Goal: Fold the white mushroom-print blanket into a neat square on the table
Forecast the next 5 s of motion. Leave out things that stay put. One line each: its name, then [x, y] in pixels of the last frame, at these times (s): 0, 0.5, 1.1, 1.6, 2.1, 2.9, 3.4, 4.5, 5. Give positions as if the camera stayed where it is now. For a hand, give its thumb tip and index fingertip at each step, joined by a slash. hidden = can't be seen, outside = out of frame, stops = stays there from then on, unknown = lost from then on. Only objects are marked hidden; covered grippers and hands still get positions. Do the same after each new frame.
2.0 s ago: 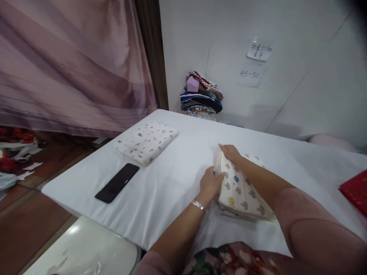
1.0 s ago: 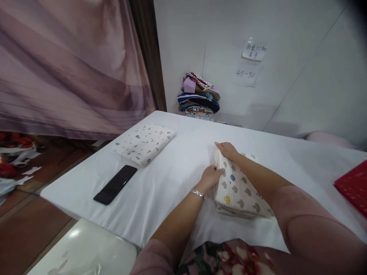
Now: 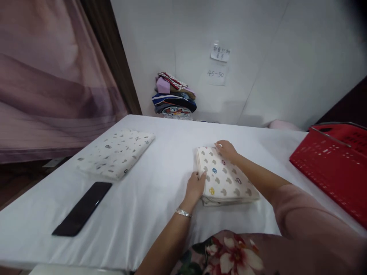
left hand: [204, 173]/[201, 175] [205, 176]/[202, 179] [205, 178]/[201, 181] [206, 178]/[202, 179] [203, 177]/[202, 176] [209, 183]/[198, 177] [213, 191]/[203, 181] [204, 169]/[201, 168] [206, 154]/[203, 156]
right hand: [215, 145]/[215, 145] [220, 157]/[222, 150] [207, 156]/[206, 148] [203, 158]/[202, 150] [244, 190]/[241, 181] [254, 198]/[247, 186] [258, 196]/[251, 186] [227, 198]/[222, 184] [217, 202]/[210, 188]

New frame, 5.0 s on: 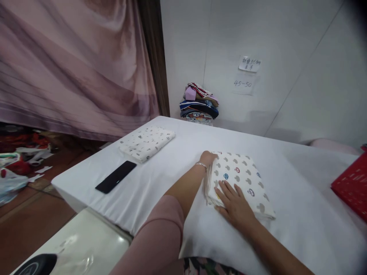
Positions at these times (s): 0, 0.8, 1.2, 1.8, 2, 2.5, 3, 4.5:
left hand: [218, 156]/[215, 158] [210, 156]/[211, 154] [212, 154]/[215, 153] [207, 163]/[206, 163] [209, 183]/[206, 187] [212, 190]/[209, 195] [211, 174]/[212, 176] [211, 172]/[212, 175]

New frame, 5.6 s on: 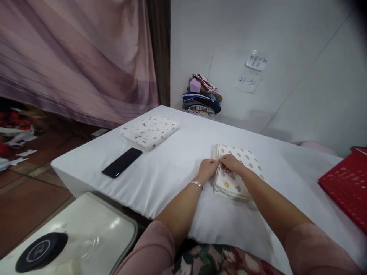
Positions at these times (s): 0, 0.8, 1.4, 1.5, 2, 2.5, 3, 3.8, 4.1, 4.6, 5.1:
left hand: [216, 163]/[218, 167] [217, 163]/[217, 165] [215, 161]/[215, 163] [215, 162]/[214, 162] [217, 162]/[216, 164] [216, 161]/[216, 165] [215, 163]/[214, 163] [215, 161]/[216, 161] [215, 161]/[216, 159] [217, 163]/[218, 164] [216, 164]/[216, 166]

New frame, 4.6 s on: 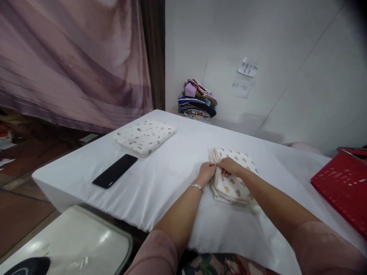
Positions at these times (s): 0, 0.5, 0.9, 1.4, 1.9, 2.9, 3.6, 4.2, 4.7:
white mushroom-print blanket: [233, 174] [234, 175] [233, 175] [234, 176] [235, 177] [234, 177] [232, 174] [241, 176] [249, 180]
left hand: [216, 167]/[216, 168] [214, 168]/[215, 170] [216, 165]/[217, 169] [221, 170]/[217, 169] [218, 170]/[216, 170] [218, 168]/[215, 169] [216, 167]/[212, 166] [223, 174]/[215, 169] [223, 192]/[225, 184]
right hand: [215, 165]/[220, 168] [217, 166]/[220, 170] [216, 164]/[218, 168] [224, 170]/[217, 168] [215, 151]/[216, 149] [216, 148]/[214, 146] [227, 160]/[225, 154] [259, 180]/[264, 174] [252, 204]/[245, 195]

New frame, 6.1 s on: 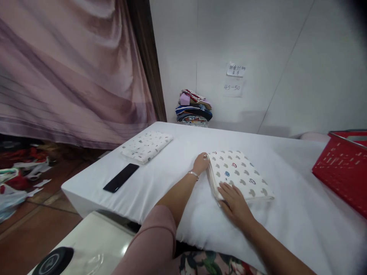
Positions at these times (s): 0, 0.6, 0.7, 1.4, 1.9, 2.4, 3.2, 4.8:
left hand: [208, 161]/[207, 154] [207, 156]/[210, 152] [207, 155]/[211, 153] [206, 157]/[207, 154] [209, 158]/[209, 160] [207, 157]/[207, 159] [207, 155]/[208, 154] [203, 154]/[204, 151]

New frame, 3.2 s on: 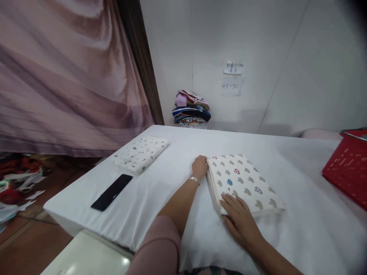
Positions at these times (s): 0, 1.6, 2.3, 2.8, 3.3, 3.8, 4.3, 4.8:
white mushroom-print blanket: [243, 183] [239, 180] [232, 182] [248, 186] [254, 188] [251, 184] [243, 184] [247, 186]
left hand: [207, 161]/[208, 159] [203, 160]/[203, 156] [214, 171]/[208, 164] unknown
right hand: [225, 216]/[219, 202] [225, 215]/[217, 204] [254, 189]/[250, 179] [268, 177]/[268, 168] [252, 189]/[249, 179] [287, 185]/[293, 178] [267, 172]/[269, 161] [285, 204]/[291, 213]

